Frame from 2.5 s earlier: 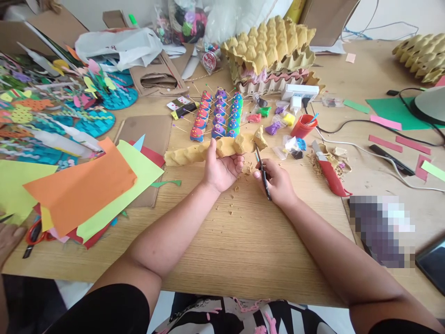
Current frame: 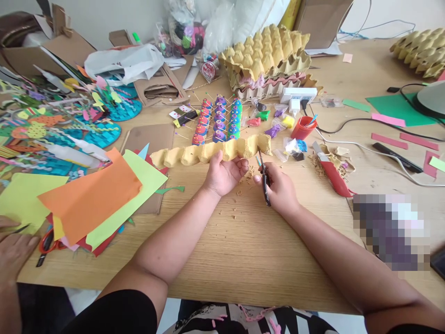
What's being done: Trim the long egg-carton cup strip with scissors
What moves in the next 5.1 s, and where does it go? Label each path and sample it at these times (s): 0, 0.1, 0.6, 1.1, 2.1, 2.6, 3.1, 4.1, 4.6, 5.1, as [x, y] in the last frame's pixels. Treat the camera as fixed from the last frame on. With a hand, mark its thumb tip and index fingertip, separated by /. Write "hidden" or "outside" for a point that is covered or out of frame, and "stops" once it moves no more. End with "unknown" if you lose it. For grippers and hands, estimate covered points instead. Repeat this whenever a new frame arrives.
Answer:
long yellow egg-carton cup strip: [211, 151] [212, 152] [214, 154] [213, 154] [215, 154] [211, 156] [208, 165] [208, 163] [208, 162] [213, 157]
left hand: [216, 141]/[235, 151] [219, 142]/[237, 152] [223, 143]/[241, 149] [226, 144]/[240, 150] [224, 143]/[242, 147] [229, 148]/[236, 147] [237, 157]/[233, 148] [234, 153]/[238, 152] [234, 153]/[235, 149] [230, 147]/[235, 147]

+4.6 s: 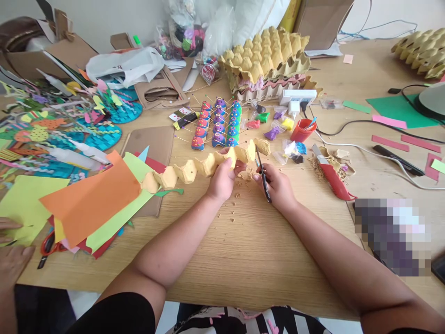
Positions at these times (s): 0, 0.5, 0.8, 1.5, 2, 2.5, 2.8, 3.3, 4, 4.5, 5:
left hand: [232, 156]/[233, 152] [228, 150]/[233, 150] [227, 152]/[232, 151] [232, 157]/[233, 157] [233, 156]/[234, 157] [233, 155]/[234, 157] [232, 154]/[235, 157] [227, 152]/[231, 155] [220, 153]/[231, 159] [216, 151]/[228, 155] [212, 149]/[225, 153]
right hand: [251, 174]/[256, 175] [251, 175]/[255, 174] [250, 178]/[255, 176] [252, 179]/[254, 175] [251, 176]/[255, 176] [251, 176]/[255, 178] [251, 175]/[256, 177] [252, 171]/[257, 175] [245, 183]/[254, 176] [247, 179]/[254, 169] [247, 178]/[253, 168]

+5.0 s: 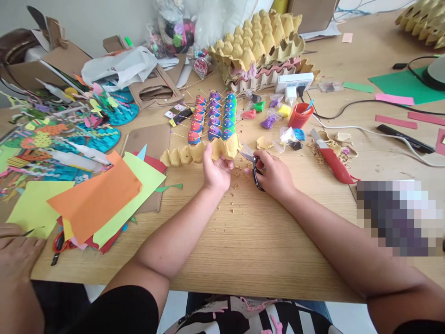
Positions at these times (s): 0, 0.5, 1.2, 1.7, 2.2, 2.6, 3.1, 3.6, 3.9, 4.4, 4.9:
long yellow egg-carton cup strip: [200, 152] [201, 152] [202, 152] [205, 156] stops
black-handled scissors: [254, 164] [255, 164] [256, 163] [258, 161] [257, 159] [258, 161] [258, 163] [258, 162] [259, 160] stops
left hand: [207, 140]/[220, 144] [208, 140]/[222, 144] [210, 140]/[227, 145] [223, 141]/[233, 146] [225, 142]/[236, 146] [226, 141]/[236, 147] [224, 142]/[236, 146] [224, 143]/[235, 145] [225, 142]/[236, 145] stops
right hand: [245, 168]/[250, 158] [246, 167]/[251, 159] [246, 166]/[251, 160] [246, 164]/[252, 156] [246, 166]/[252, 153] [246, 165]/[255, 161] [246, 166]/[253, 156] [249, 163]/[256, 157] [250, 162]/[257, 160] stops

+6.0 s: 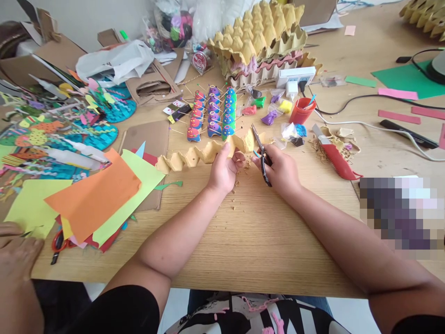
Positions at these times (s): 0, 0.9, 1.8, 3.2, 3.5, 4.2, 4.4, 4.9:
long yellow egg-carton cup strip: [207, 153] [201, 152] [204, 147] [203, 149] [204, 148] [195, 149] [197, 159] [209, 150]
black-handled scissors: [262, 155] [262, 156] [262, 159] [264, 156] [271, 154] [276, 153] [277, 152] [268, 152]
left hand: [229, 139]/[236, 141] [220, 138]/[229, 141] [219, 138]/[232, 147] [212, 138]/[228, 144] [219, 138]/[232, 147] [242, 152]/[242, 150] [244, 155]/[247, 143] [212, 133]/[235, 138]
right hand: [251, 156]/[257, 158] [250, 156]/[258, 161] [255, 161]/[255, 166] [250, 158]/[256, 161] [251, 162]/[257, 152] [268, 140]/[273, 169] [267, 141]/[271, 166] [252, 156]/[260, 153]

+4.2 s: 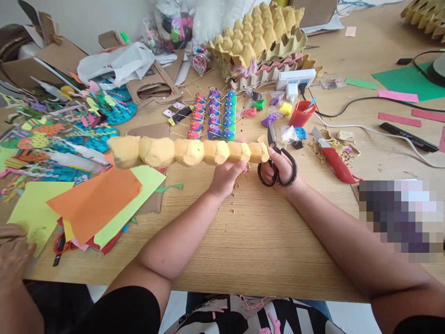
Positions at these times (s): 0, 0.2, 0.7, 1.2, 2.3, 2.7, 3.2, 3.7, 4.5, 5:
long yellow egg-carton cup strip: [195, 152] [197, 163] [209, 153] [215, 150] stops
black-handled scissors: [275, 157] [276, 155] [267, 155] [262, 160] [258, 161] [259, 160] [258, 166] [257, 165] [259, 160] [258, 164]
left hand: [242, 156]/[242, 153] [243, 159]/[246, 146] [212, 136]/[235, 141] [208, 138]/[234, 143] [209, 139]/[235, 144] [208, 140]/[233, 141] [208, 139]/[234, 142] [209, 140]/[236, 146] [208, 138]/[233, 140] [209, 139]/[235, 144]
right hand: [268, 144]/[273, 172] [267, 145]/[271, 170] [252, 159]/[260, 156] [248, 165]/[256, 150] [250, 168]/[255, 156] [251, 164]/[255, 155] [246, 173]/[252, 158] [247, 171]/[253, 157] [250, 166]/[255, 156] [247, 170]/[253, 158]

